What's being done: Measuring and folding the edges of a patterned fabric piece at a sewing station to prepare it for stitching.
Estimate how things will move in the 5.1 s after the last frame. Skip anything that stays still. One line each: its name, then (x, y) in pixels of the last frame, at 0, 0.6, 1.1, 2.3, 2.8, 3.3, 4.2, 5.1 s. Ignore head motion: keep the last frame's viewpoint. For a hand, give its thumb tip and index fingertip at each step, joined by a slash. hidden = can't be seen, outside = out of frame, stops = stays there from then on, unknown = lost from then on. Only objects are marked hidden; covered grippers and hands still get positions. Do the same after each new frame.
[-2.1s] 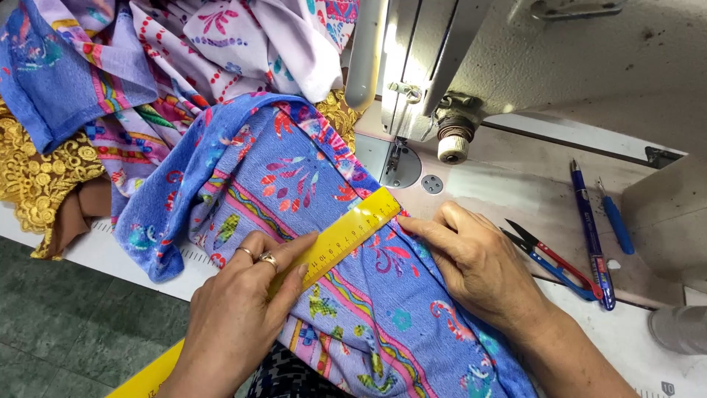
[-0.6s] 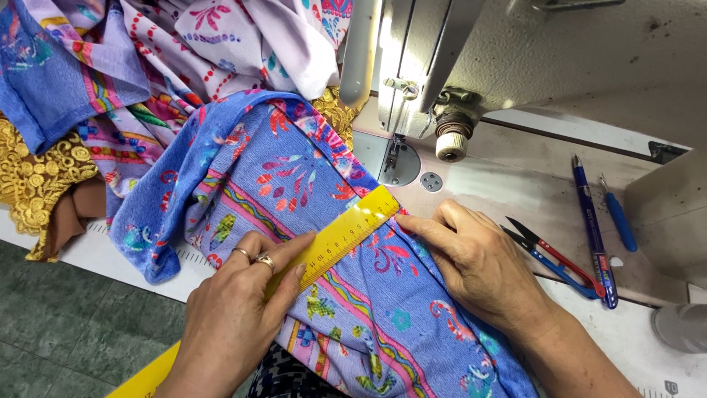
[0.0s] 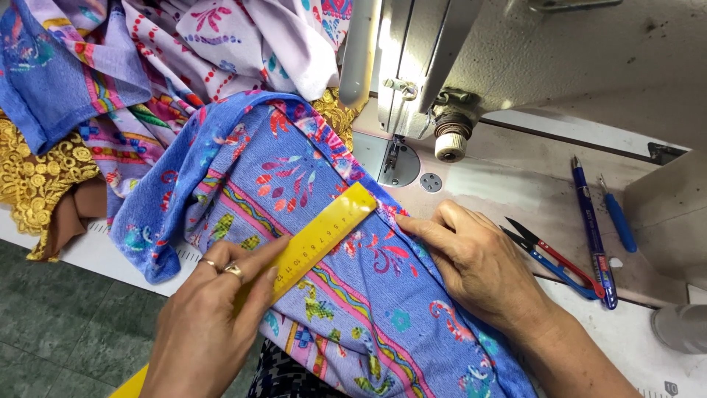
yellow plastic ruler: (285, 269) (284, 285) (288, 283) (293, 282) (289, 285) (318, 377) outside (577, 301)
left hand: (267, 274)/(284, 238) (299, 286)/(300, 244) (300, 284)/(301, 245) (301, 287)/(305, 245) (301, 285)/(302, 247) outside/(339, 311) outside unknown
right hand: (424, 239)/(399, 222) (427, 240)/(399, 223) (426, 243)/(400, 222) (425, 242)/(403, 223) (424, 244)/(399, 229) (356, 349)/(343, 316) outside (546, 304)/(571, 261)

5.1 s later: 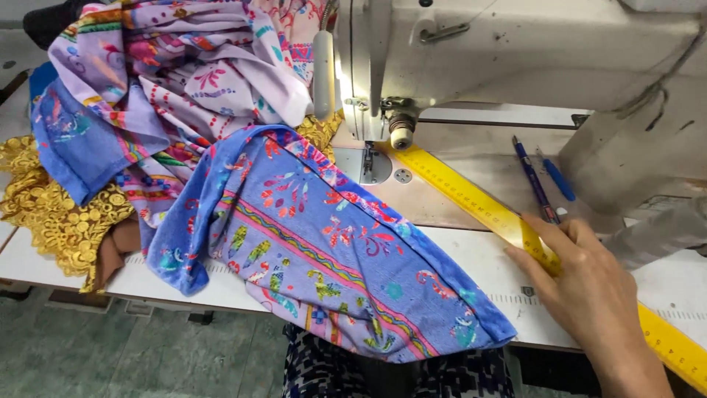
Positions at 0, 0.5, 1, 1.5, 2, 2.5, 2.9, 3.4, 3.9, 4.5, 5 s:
blue and lilac patterned fabric: (254, 199) (254, 199) (270, 200) stops
red and blue thread snips: (517, 216) (517, 216) (517, 216) (517, 216) (518, 206) (510, 182) (479, 218) (452, 226) (438, 229) (455, 222) (442, 232)
right hand: (513, 252)/(526, 215) (527, 254)/(531, 232) (516, 344)/(525, 342) (512, 252)/(510, 249) (528, 217)/(512, 191) (524, 197)/(515, 188) (483, 221)/(466, 208) (411, 232)/(419, 233) (411, 236)/(421, 242) (424, 226)/(431, 235) (413, 237)/(426, 245)

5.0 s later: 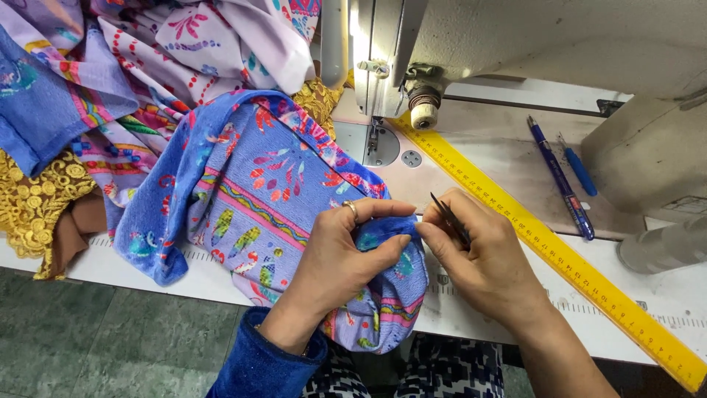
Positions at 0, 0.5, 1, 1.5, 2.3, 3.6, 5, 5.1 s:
blue and lilac patterned fabric: (251, 175) (248, 175) (249, 177) (240, 177) (249, 177) (221, 180) (212, 203) (209, 206)
red and blue thread snips: (453, 221) (467, 220) (509, 205) (501, 202) (462, 245) (530, 202) (515, 202) (515, 202)
left hand: (404, 239)/(412, 212) (403, 237)/(410, 211) (406, 237)/(414, 215) (405, 236)/(413, 221) (398, 221)/(405, 203) (383, 229)/(389, 222) (334, 217)/(344, 219) (331, 223)/(337, 225)
right hand: (420, 226)/(435, 236) (424, 231)/(430, 227) (475, 203)/(481, 215) (468, 202)/(471, 206) (440, 252)/(442, 211) (506, 208)/(518, 192) (376, 234)/(376, 233) (365, 234)/(357, 230)

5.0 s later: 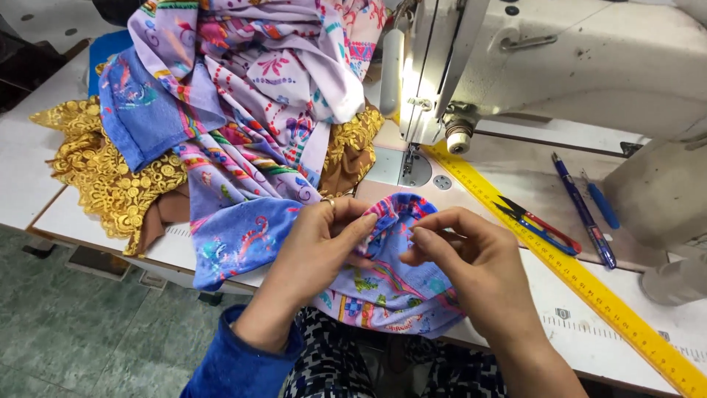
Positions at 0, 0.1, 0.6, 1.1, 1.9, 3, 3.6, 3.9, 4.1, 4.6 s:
blue and lilac patterned fabric: (282, 199) (280, 200) (277, 207) (277, 206) (272, 200) (294, 185) (289, 180) (283, 161) (280, 168) (288, 169)
left hand: (378, 219)/(385, 223) (375, 224)/(379, 227) (372, 238)/(379, 238) (375, 244)/(382, 240) (361, 224)/(363, 220) (411, 252)/(388, 225) (379, 249)/(366, 223) (350, 226)/(352, 204) (365, 222)/(364, 201) (367, 223)/(363, 202)
right hand: (414, 234)/(413, 235) (405, 234)/(397, 232) (391, 235)/(387, 231) (387, 240)/(388, 241) (417, 259)/(415, 247) (443, 223)/(448, 242) (464, 253)/(491, 273) (573, 268)/(572, 294) (597, 262)/(576, 274) (467, 250)/(479, 263)

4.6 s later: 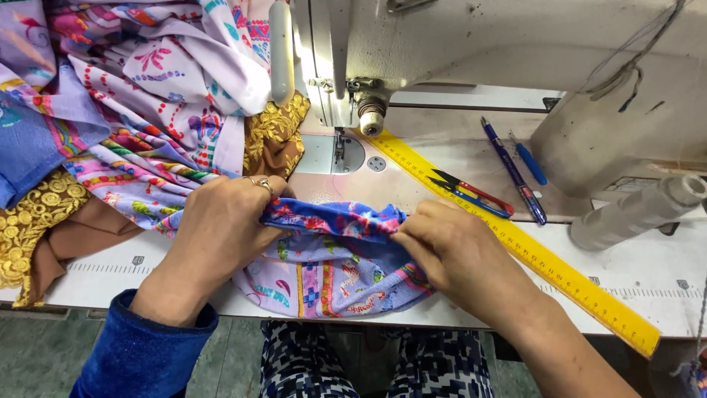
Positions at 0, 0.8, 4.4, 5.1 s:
blue and lilac patterned fabric: (182, 182) (315, 228) (356, 247) (247, 196)
left hand: (294, 224)/(285, 202) (322, 219)/(331, 158) (341, 225)/(340, 212) (362, 237)/(362, 216)
right hand: (395, 238)/(409, 249) (570, 270)/(572, 297) outside (461, 216)/(448, 209)

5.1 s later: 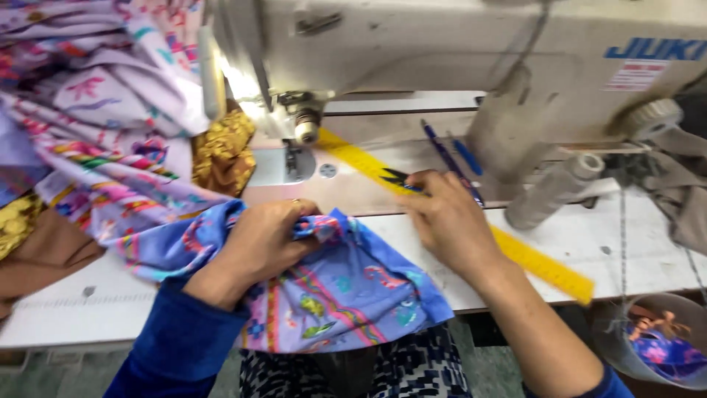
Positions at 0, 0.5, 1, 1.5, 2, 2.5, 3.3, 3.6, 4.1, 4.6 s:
blue and lilac patterned fabric: (199, 216) (182, 226) (179, 213) (128, 187) (219, 191) (171, 185) (163, 185) (162, 180) (181, 183) (166, 192)
left hand: (319, 244)/(317, 223) (329, 247)/(327, 217) (205, 266)/(188, 227) (257, 206)/(259, 181) (222, 302)/(202, 258) (52, 87)/(94, 68) (145, 213)/(151, 202) (187, 241)/(177, 228) (134, 256)/(147, 229) (124, 225)/(96, 132)
right hand: (410, 213)/(398, 208) (341, 240)/(324, 223) (370, 243)/(346, 229) (320, 288)/(300, 205) (375, 179)/(358, 188) (385, 231)/(385, 249) (396, 208)/(386, 199) (357, 205)/(345, 196) (368, 175)/(349, 176) (364, 210)/(348, 196)

